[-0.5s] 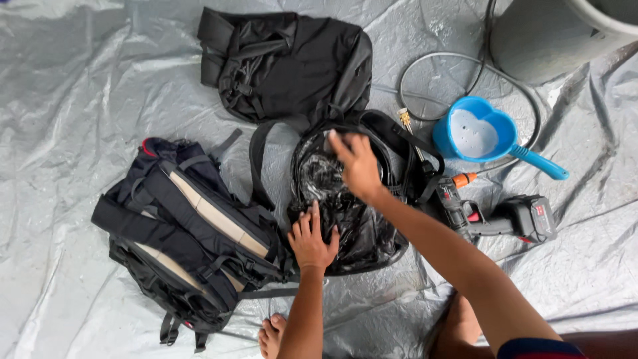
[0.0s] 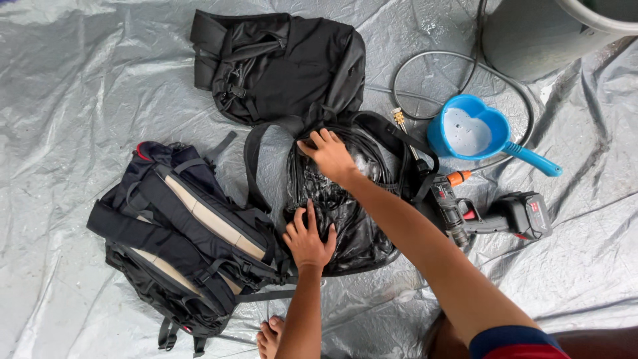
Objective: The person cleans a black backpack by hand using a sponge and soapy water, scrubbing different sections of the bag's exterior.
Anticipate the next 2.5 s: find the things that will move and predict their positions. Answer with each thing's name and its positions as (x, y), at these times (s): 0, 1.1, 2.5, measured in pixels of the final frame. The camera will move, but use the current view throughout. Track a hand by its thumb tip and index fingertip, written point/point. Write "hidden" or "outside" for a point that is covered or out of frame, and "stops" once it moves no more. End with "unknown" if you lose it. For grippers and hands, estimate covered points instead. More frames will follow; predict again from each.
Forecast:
small dark sponge: (313, 146) (323, 156) (340, 139)
left hand: (331, 225)/(309, 202) (330, 225)/(309, 201) (320, 201)/(310, 178)
right hand: (313, 151)/(299, 144) (322, 170)/(310, 147) (337, 148)/(334, 133)

